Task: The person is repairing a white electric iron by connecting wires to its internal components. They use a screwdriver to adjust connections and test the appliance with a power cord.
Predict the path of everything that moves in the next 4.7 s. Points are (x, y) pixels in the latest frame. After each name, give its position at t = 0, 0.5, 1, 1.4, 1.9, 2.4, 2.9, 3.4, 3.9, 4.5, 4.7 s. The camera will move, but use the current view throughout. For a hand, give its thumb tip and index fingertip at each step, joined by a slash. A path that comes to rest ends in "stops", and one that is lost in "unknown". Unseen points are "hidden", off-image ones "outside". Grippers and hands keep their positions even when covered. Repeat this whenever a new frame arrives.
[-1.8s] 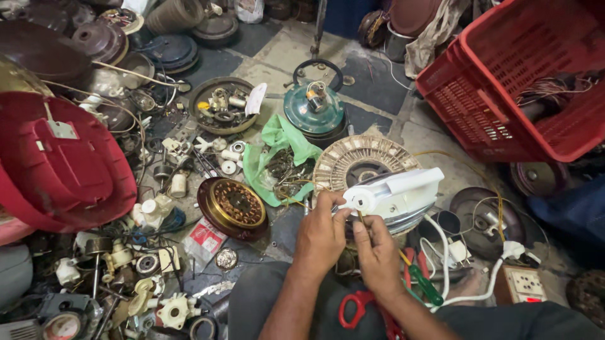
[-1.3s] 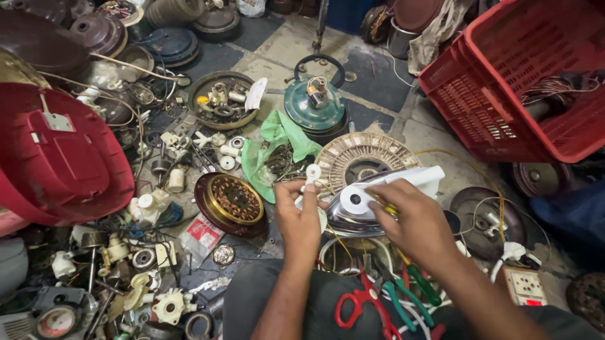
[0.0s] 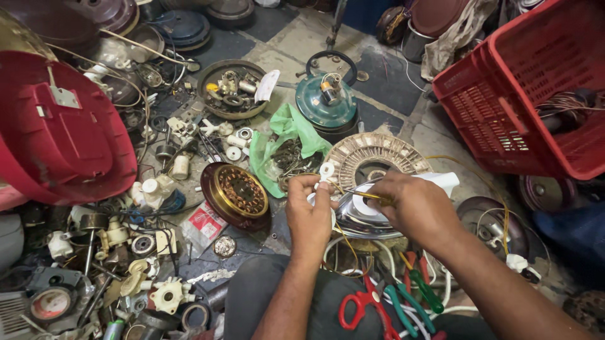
small white plastic iron handle cap: (327, 172) (317, 170) (303, 169) (301, 169) (284, 167) (285, 167) (282, 168) (283, 169) (292, 164) (298, 163) (299, 163)
yellow tester screwdriver: (369, 195) (529, 212) (536, 263) (516, 257) (552, 290) (543, 297) (533, 292) (522, 288) (461, 254) (362, 198) (361, 204)
white power plug with cord: (517, 263) (517, 263) (517, 263) (510, 264) (543, 293) (529, 297) (524, 296) (518, 300) hidden hidden hidden
left hand: (324, 184)/(318, 181) (317, 189)/(312, 177) (302, 185)/(297, 175) (300, 186)/(301, 179) (284, 186)/(282, 180) (283, 184)/(282, 180) (282, 185)/(280, 180) (283, 187)/(282, 184) (293, 183)/(293, 175) (298, 180)/(300, 173) (298, 180)/(300, 173)
right hand: (377, 210)/(371, 195) (506, 205)/(504, 195) (526, 272)/(531, 250) (498, 275)/(504, 247) (537, 300)/(547, 283) (534, 314)/(541, 298) (541, 310)/(536, 292) (537, 309)/(526, 298) (447, 221)/(448, 204) (372, 207)/(380, 201) (381, 206)/(375, 199)

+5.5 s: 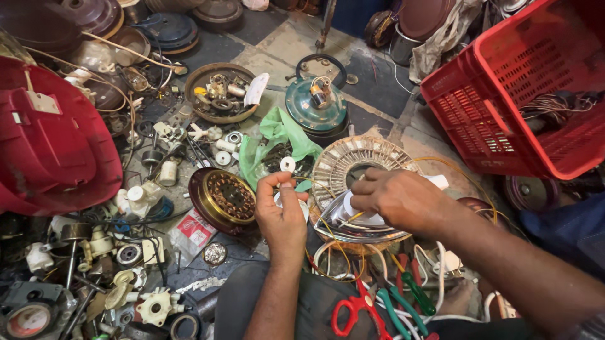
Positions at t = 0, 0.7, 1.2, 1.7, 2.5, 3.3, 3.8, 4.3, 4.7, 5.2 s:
small white plastic iron handle cap: (287, 166) (287, 166) (286, 165) (287, 166) (287, 166) (286, 166) (293, 168) (354, 202) stops
yellow tester screwdriver: (354, 217) (350, 207) (356, 215) (353, 213) (346, 211) (354, 224) (429, 222) (491, 305) (479, 305) (477, 306)
left hand: (287, 184)/(289, 177) (286, 183)/(288, 176) (286, 183)/(289, 176) (287, 183)/(289, 176) (287, 184)/(289, 176) (286, 184)/(288, 177) (290, 182)/(285, 170) (338, 212)/(339, 197) (346, 217)/(345, 203) (343, 217)/(343, 203)
right hand: (372, 213)/(362, 209) (360, 212)/(366, 202) (373, 214)/(360, 203) (374, 211)/(367, 204) (369, 213)/(366, 208) (373, 215)/(364, 208) (411, 221)/(411, 197) (474, 303)/(478, 283) (464, 306)/(464, 284) (463, 307)/(464, 282)

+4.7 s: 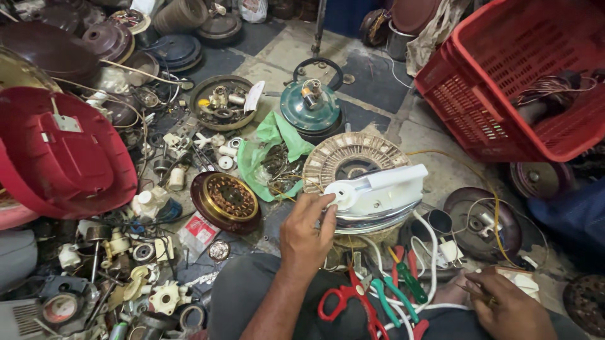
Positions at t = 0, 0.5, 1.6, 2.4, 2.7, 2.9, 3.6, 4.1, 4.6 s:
small white plastic iron handle cap: (338, 195) (339, 196) (342, 199) (354, 217) (343, 208) (340, 200) (345, 201) stops
yellow tester screwdriver: (486, 296) (484, 297) (374, 211) (396, 221) (384, 219) (373, 214) (364, 225) (366, 223) (399, 221)
left hand: (334, 209)/(333, 196) (331, 209)/(331, 196) (328, 212)/(330, 198) (358, 238)/(353, 231) (343, 224)/(335, 198) (335, 210)/(335, 188) (336, 208)/(341, 190) stops
right hand: (471, 297)/(470, 275) (470, 298)/(470, 273) (356, 211)/(357, 197) (369, 225)/(364, 215) (359, 223)/(356, 211) (350, 218)/(349, 203) (347, 224)/(356, 206) (350, 221)/(356, 207) (381, 227)/(375, 210)

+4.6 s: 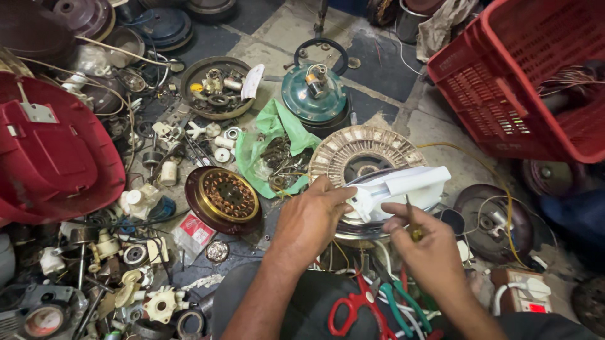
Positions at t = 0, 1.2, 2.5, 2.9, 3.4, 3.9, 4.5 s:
yellow tester screwdriver: (413, 223) (394, 224) (368, 189) (563, 287) (564, 303) (557, 301) (550, 298)
left hand: (350, 210)/(353, 192) (348, 211)/(353, 193) (337, 201)/(347, 188) (365, 214)/(336, 184) (355, 213)/(336, 185) (352, 215)/(336, 185) (361, 219)/(331, 190)
right hand: (393, 229)/(387, 210) (373, 219)/(371, 210) (360, 198)/(361, 186) (540, 262)/(549, 254) (543, 278)/(548, 274) (537, 281)/(541, 276) (533, 282)/(536, 278)

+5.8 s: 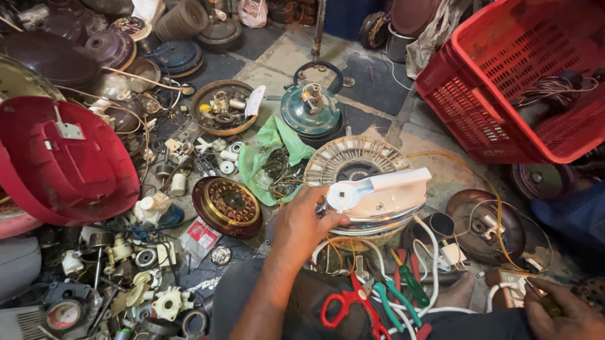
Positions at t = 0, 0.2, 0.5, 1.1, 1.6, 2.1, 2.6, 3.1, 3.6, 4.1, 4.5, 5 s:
yellow tester screwdriver: (544, 299) (544, 299) (593, 282) (531, 278) (531, 276) (527, 278) (527, 278) (530, 274) (532, 276) (502, 243) (379, 225) (367, 218)
white power plug with cord: (520, 287) (520, 287) (520, 287) (518, 286) (524, 285) (523, 289) (525, 291) (526, 287) (526, 287) (526, 281) (527, 274) (527, 274)
left hand: (348, 219)/(328, 188) (356, 220)/(327, 189) (353, 221)/(332, 192) (356, 221)/(333, 191) (357, 218)/(333, 189) (358, 218)/(334, 187) (357, 219)/(335, 189) (356, 217)/(335, 188) (356, 220)/(334, 187) (341, 212)/(332, 186) (347, 211)/(340, 187) (346, 205)/(343, 187)
right hand: (526, 287)/(530, 278) (528, 289)/(534, 279) (569, 284)/(581, 282) (514, 305)/(515, 268) (515, 301)/(525, 262) (521, 305)/(526, 274) (522, 307)/(525, 271) (520, 300)/(527, 264) (515, 295)/(527, 278) (502, 255)/(496, 232) (372, 229)/(370, 210) (372, 231)/(364, 209)

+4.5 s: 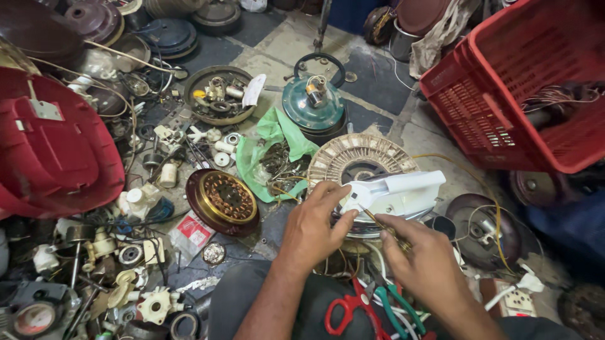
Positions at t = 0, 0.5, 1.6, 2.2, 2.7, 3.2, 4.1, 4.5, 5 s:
small white plastic iron handle cap: (354, 197) (354, 194) (356, 192) (354, 195) (346, 190) (337, 182) stops
yellow tester screwdriver: (388, 229) (374, 222) (368, 233) (386, 222) (397, 211) (365, 194) stops
left hand: (354, 214)/(348, 187) (353, 207)/(350, 188) (349, 203)/(345, 186) (347, 205)/(344, 188) (337, 197)/(337, 183) (330, 189)/(333, 180) stops
right hand: (380, 233)/(377, 213) (380, 235)/(372, 212) (364, 245)/(366, 220) (377, 227)/(375, 207) (394, 223)/(395, 206) (355, 197)/(362, 188) stops

